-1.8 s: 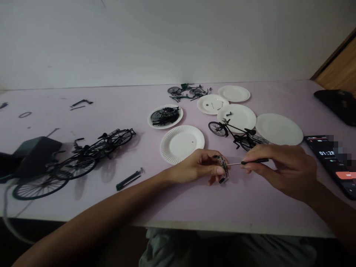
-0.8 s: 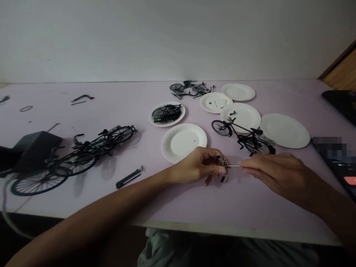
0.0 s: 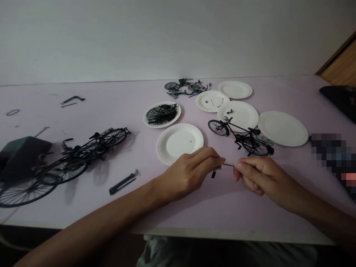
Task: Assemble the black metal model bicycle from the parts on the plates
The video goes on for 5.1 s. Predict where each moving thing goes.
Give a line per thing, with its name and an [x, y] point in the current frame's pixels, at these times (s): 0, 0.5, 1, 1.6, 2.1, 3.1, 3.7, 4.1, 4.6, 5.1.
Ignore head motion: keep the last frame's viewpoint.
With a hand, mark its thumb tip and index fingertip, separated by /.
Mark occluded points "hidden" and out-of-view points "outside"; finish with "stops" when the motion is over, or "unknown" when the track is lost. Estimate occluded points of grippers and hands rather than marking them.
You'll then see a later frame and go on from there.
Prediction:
small black-handled screwdriver: [236, 166] [238, 167] [236, 165] [238, 168] [236, 168] [241, 160] [243, 167] [246, 163] [243, 162] [245, 151]
model bicycle handlebar: [216, 168] [217, 165] [217, 163] [218, 168] [218, 172] [221, 165] [216, 168] [219, 167] [259, 205] [261, 208]
left hand: [212, 164]/[226, 161] [213, 160]/[226, 159] [212, 160]/[225, 157] [214, 163]/[227, 160] [218, 168]/[229, 163] [224, 167]/[230, 161] [233, 181]/[222, 171] [228, 176]/[227, 165] [230, 181]/[229, 168] [247, 198]/[252, 197]
right hand: [236, 164]/[237, 183] [237, 169]/[232, 175] [235, 170]/[231, 172] [236, 173]/[233, 179] [234, 172]/[236, 184] [239, 160]/[241, 180] [228, 172]/[223, 175] [229, 167]/[230, 165] [229, 166]/[235, 168] [242, 155]/[240, 163]

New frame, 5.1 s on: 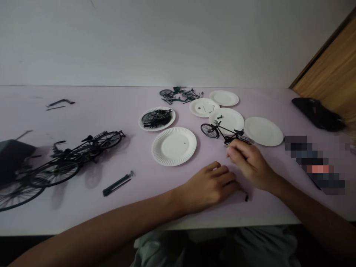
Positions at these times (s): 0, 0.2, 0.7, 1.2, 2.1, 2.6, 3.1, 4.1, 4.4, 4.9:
small black-handled screwdriver: [230, 148] [225, 159] [214, 170] [188, 182] stops
model bicycle handlebar: [244, 194] [229, 186] [206, 161] [219, 163] [228, 194] [225, 106] [218, 135] [212, 136] [211, 135] [211, 133]
black metal model bicycle: [227, 135] [227, 135] [227, 135] [227, 135] [227, 142] [228, 144] [224, 144] stops
left hand: [233, 188]/[238, 188] [221, 180]/[223, 185] [206, 164]/[213, 164] [214, 169]/[220, 162] [214, 140]/[212, 135] [213, 143]/[214, 139] [214, 143]/[214, 140] [214, 143]/[214, 142] [214, 142]/[214, 140] [213, 140]/[213, 139]
right hand: [228, 151]/[227, 158] [220, 160]/[218, 165] [220, 165]/[215, 154] [220, 172]/[215, 165] [223, 199]/[210, 194] [223, 113]/[218, 106] [225, 134]/[214, 131] [221, 133]/[213, 134] [220, 132]/[214, 133] [221, 132]/[216, 131]

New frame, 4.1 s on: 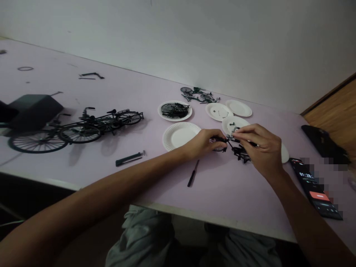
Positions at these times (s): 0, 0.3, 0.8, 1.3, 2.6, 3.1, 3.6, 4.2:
left hand: [227, 145]/[227, 144] [227, 144]/[226, 142] [226, 143]/[226, 142] [227, 142]/[226, 141] [212, 146]/[223, 141] unknown
right hand: [237, 136]/[230, 135] [237, 135]/[232, 135] [238, 136]/[234, 134] [238, 136]/[234, 134] [244, 156]/[242, 149] [249, 160]/[250, 140] [266, 143]/[274, 126] [256, 143]/[258, 135]

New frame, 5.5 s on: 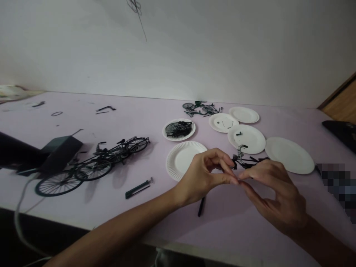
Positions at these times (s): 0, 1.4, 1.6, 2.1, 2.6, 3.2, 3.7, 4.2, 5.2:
model bicycle handlebar: [240, 152] [239, 160] [240, 163] [242, 168] [246, 173] [248, 176] [250, 177] [247, 174] [245, 174]
black metal model bicycle: [249, 162] [244, 173] [237, 179] [240, 186] [241, 189] [242, 194] [248, 191] [246, 188] [245, 189]
left hand: [243, 186]/[232, 168] [242, 166]/[241, 168] [238, 162]/[242, 171] [241, 169]/[241, 183] [246, 174]/[246, 188] [247, 178]/[248, 191] [247, 179]/[259, 182] [244, 174]/[253, 178] [245, 173]/[255, 176]
right hand: [242, 179]/[241, 182] [267, 165]/[278, 150] [258, 170]/[264, 157] [252, 175]/[258, 160] [255, 180]/[257, 164] [256, 184]/[260, 179] [258, 184]/[260, 176] [259, 179]/[260, 179] [255, 178]/[253, 183]

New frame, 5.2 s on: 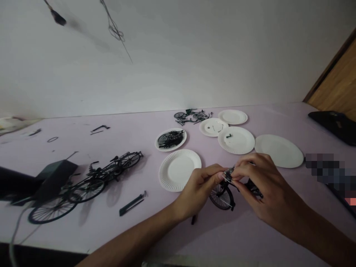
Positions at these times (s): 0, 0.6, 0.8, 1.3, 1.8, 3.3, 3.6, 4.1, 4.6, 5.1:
model bicycle handlebar: [229, 175] [229, 176] [229, 177] [229, 175] [227, 173] [205, 152] [210, 155] [221, 168] [223, 172] [223, 172]
black metal model bicycle: [236, 189] [238, 188] [238, 189] [237, 187] [236, 186] [211, 161] [214, 164] [225, 169] [231, 177] [230, 177]
left hand: [227, 174]/[238, 176] [228, 175]/[238, 175] [228, 176]/[239, 175] [227, 176]/[238, 176] [226, 172]/[237, 175] [203, 155]/[207, 156] [208, 159]/[212, 161] [220, 173]/[221, 169] [225, 178]/[224, 174] [225, 176]/[224, 174]
right hand: [238, 178]/[234, 182] [237, 177]/[236, 181] [237, 177]/[237, 181] [235, 176]/[238, 182] [233, 175]/[234, 177] [241, 177]/[237, 179] [238, 180]/[232, 181] [232, 174]/[244, 171] [230, 172]/[243, 171] [229, 172]/[243, 170]

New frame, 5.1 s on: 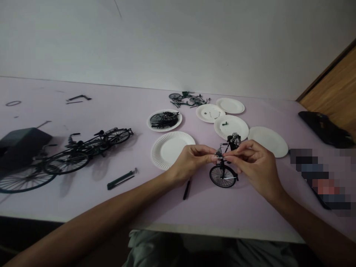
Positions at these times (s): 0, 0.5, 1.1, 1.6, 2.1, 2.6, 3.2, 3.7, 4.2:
model bicycle handlebar: [220, 154] [220, 153] [221, 152] [223, 153] [224, 156] [222, 156] [220, 151] [214, 144] [210, 142]
left hand: [221, 158]/[220, 157] [219, 157]/[219, 154] [220, 156]/[219, 153] [221, 156]/[220, 154] [221, 158]/[220, 156] [222, 159]/[219, 156] [221, 154]/[218, 152] [215, 148]/[212, 146] [213, 148]/[207, 145]
right hand: [226, 155]/[239, 154] [228, 155]/[239, 156] [228, 155]/[239, 156] [226, 156]/[239, 155] [226, 158]/[240, 156] [226, 158]/[239, 157] [224, 155]/[228, 152] [212, 204]/[197, 202] unknown

